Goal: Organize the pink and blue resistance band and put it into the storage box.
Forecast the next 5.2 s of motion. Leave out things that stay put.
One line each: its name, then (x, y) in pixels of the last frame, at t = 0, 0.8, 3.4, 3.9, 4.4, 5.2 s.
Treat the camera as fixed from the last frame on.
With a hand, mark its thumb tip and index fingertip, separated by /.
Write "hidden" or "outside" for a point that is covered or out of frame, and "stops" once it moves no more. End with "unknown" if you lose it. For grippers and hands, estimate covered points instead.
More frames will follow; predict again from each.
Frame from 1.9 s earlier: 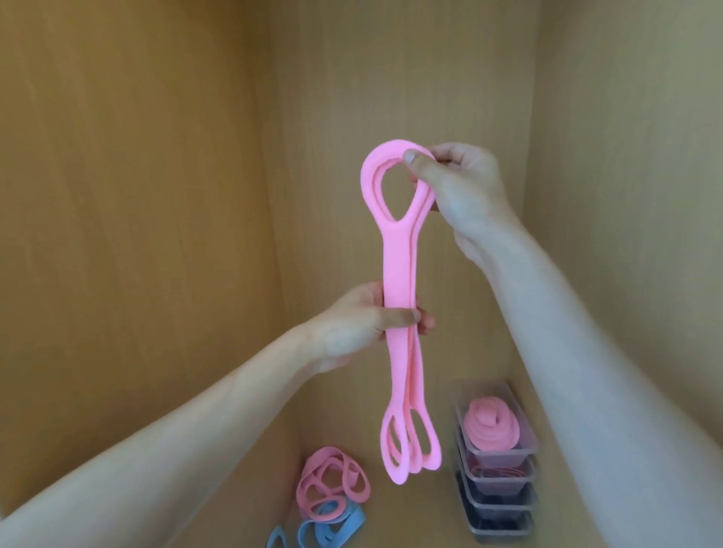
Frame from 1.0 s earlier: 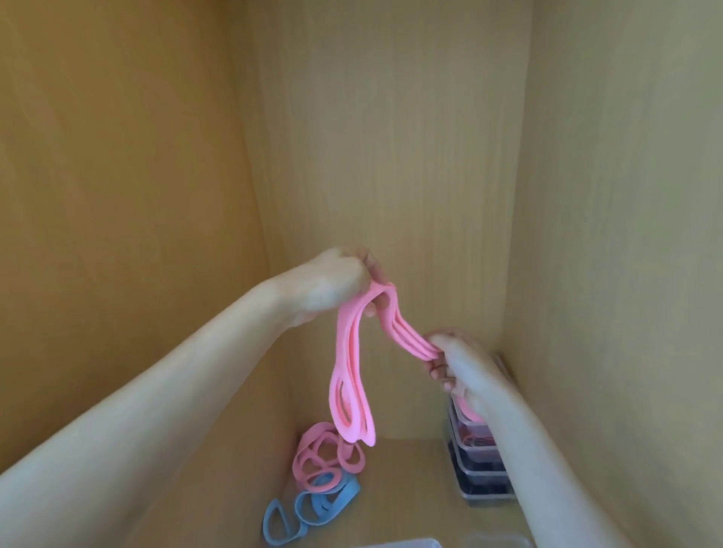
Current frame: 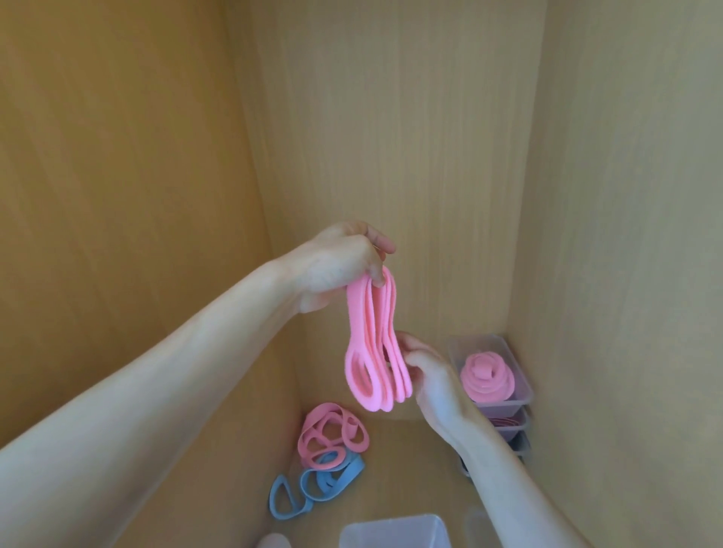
pink resistance band: (374, 337) (364, 342) (433, 335) (426, 335) (428, 343) (432, 404)
left hand: (376, 282)/(393, 257) (367, 273)/(376, 248) (437, 325)/(422, 305) (413, 333)/(418, 316) (430, 334)/(418, 310) (432, 378)/(436, 389)
right hand: (398, 358)/(369, 344) (374, 381)/(366, 357) (443, 331)/(445, 283) unknown

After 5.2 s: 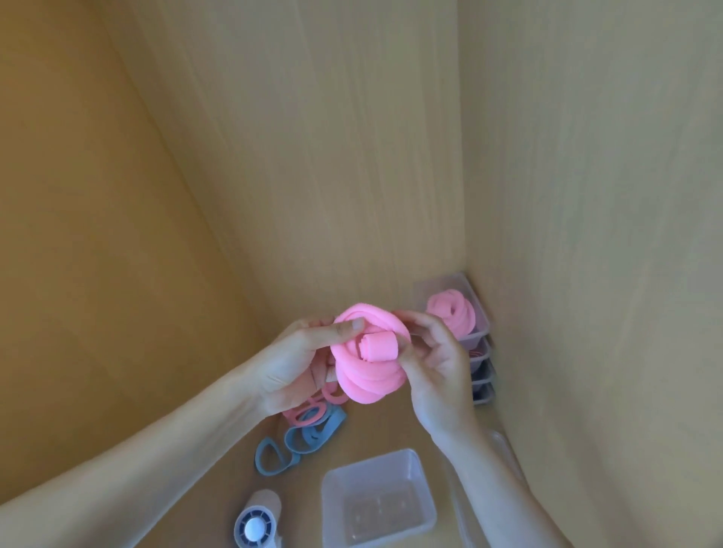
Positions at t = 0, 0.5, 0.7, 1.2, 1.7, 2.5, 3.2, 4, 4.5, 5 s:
pink resistance band: (371, 353) (368, 445) (369, 474) (372, 502) (362, 496) (369, 492) (389, 485) (395, 489) (375, 483) (375, 483)
clear plastic lid: (480, 486) (480, 486) (480, 486) (480, 486) (480, 486) (480, 486) (474, 474) (465, 472) (389, 426) (344, 416)
left hand: (366, 327)/(380, 336) (359, 429)/(357, 446) (357, 458)/(345, 483) (367, 488)/(349, 510) (368, 508)/(350, 495) (369, 510)/(362, 467) (393, 502)/(389, 450) (392, 501)/(392, 475) (378, 470)/(365, 416) (303, 446)/(317, 439)
right hand: (393, 328)/(395, 314) (369, 424)/(364, 421) (366, 474)/(364, 446) (380, 503)/(372, 473) (374, 494)/(364, 455) (379, 488)/(375, 469) (467, 527)/(481, 524) (464, 523)/(471, 526) (417, 483)/(425, 484) (389, 447)/(395, 444)

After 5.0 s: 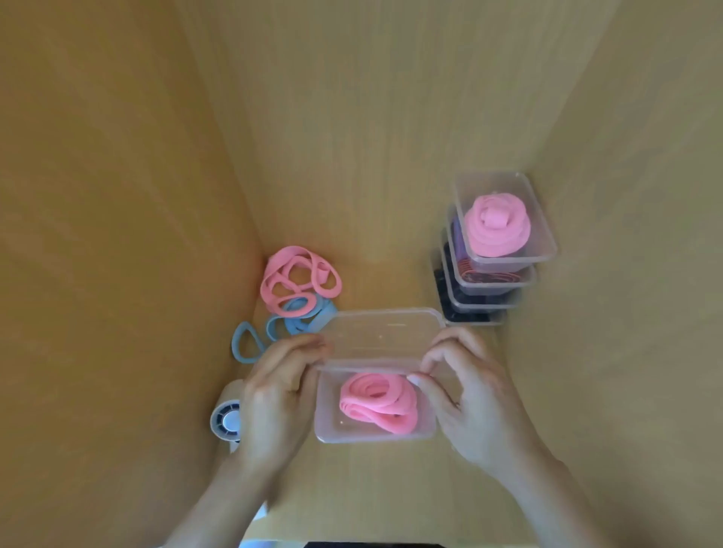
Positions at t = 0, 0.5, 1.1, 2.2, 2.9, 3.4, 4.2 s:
clear plastic lid: (380, 340) (366, 358) (373, 399) (381, 398) stops
left hand: (306, 357)/(323, 350) (303, 341)/(296, 328) (319, 382)/(316, 359) (383, 393)/(364, 353) (379, 389)/(366, 350) (377, 392)/(365, 353) (360, 412)/(341, 345)
right hand: (416, 374)/(429, 375) (425, 327)/(426, 324) (411, 359)/(407, 355) (404, 374)/(399, 356) (391, 389)/(388, 350) (392, 391)/(389, 350) (365, 429)/(372, 362)

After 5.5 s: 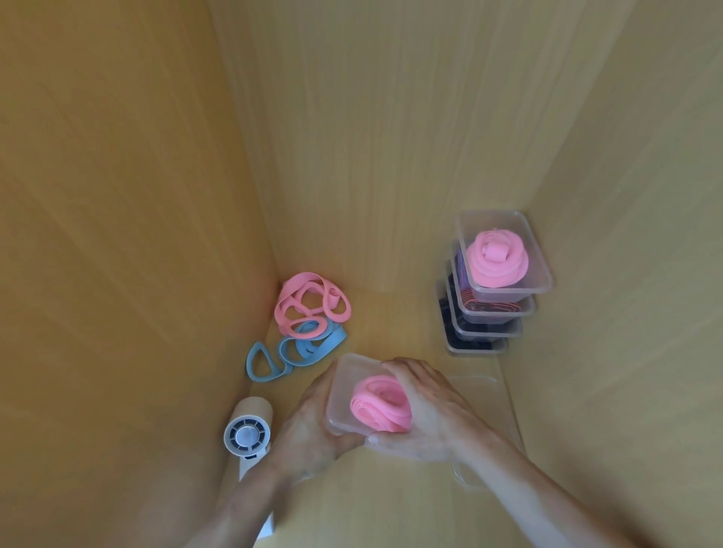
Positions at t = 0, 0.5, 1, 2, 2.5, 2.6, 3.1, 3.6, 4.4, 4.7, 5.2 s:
pink resistance band: (382, 403) (385, 376) (389, 347) (508, 243) (523, 233) (521, 233) stops
clear plastic storage box: (387, 404) (383, 374) (378, 341) (515, 241) (525, 236) (523, 236) (524, 228) (516, 229) stops
clear plastic lid: (387, 401) (382, 367) (376, 331) (516, 236) (530, 232) (528, 231) (526, 220) (517, 222) stops

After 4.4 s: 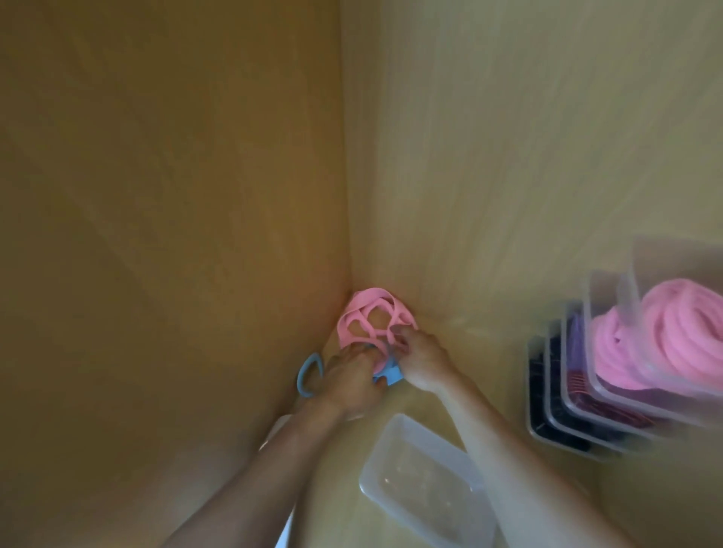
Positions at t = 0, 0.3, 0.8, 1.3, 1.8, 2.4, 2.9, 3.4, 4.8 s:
pink resistance band: (375, 320) (372, 315) (373, 315) (373, 315) (385, 319) (422, 310) (469, 352) (475, 361) (512, 319)
left hand: (384, 375)/(384, 358) (373, 362)/(373, 352) (341, 332)/(342, 332) (346, 330)/(339, 334) (345, 326)/(349, 330) (349, 312)/(365, 320) (389, 341)/(400, 340) (440, 346)/(452, 339) (552, 206)/(596, 184)
right hand: (391, 345)/(388, 331) (372, 331)/(374, 314) (392, 338)/(394, 315) (399, 336)/(404, 318) (413, 345)/(415, 337) (449, 321)/(465, 320) (485, 344)/(505, 337) (481, 375)/(505, 367) (540, 352)/(532, 329)

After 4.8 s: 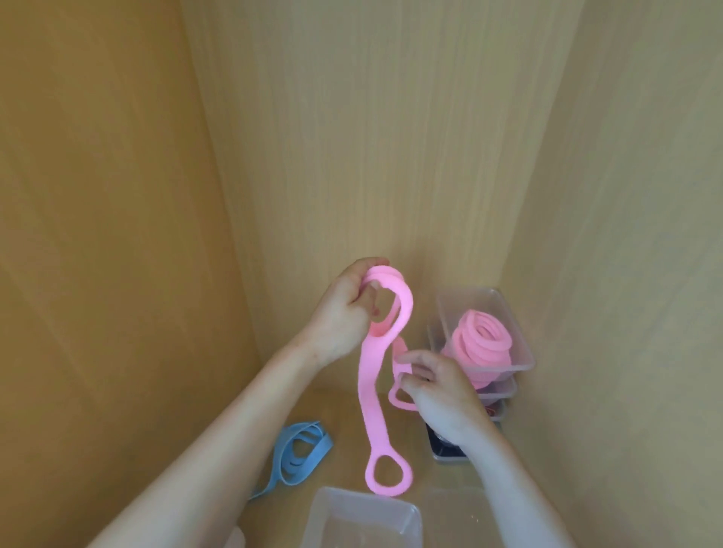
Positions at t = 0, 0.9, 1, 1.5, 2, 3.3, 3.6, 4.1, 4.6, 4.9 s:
pink resistance band: (375, 356) (385, 333) (379, 334) (370, 334) (397, 302) (394, 292) (358, 273) (348, 295) (374, 310) (382, 309)
left hand: (370, 281)/(387, 265) (353, 242)/(375, 235) (357, 241)/(376, 238) (363, 243)/(366, 240) (395, 330)/(403, 325) (390, 309)/(411, 316) (355, 283)/(371, 284) (323, 248)/(343, 237) (369, 256)/(387, 244) (376, 256)/(398, 244)
right hand: (399, 373)/(391, 360) (392, 270)/(382, 286) (386, 274)/(392, 276) (388, 242)/(380, 254) (409, 184)/(400, 192) (410, 156)/(411, 161) (396, 175)/(391, 172) (399, 335)/(384, 327) (376, 355)/(390, 332) (383, 351)/(382, 342)

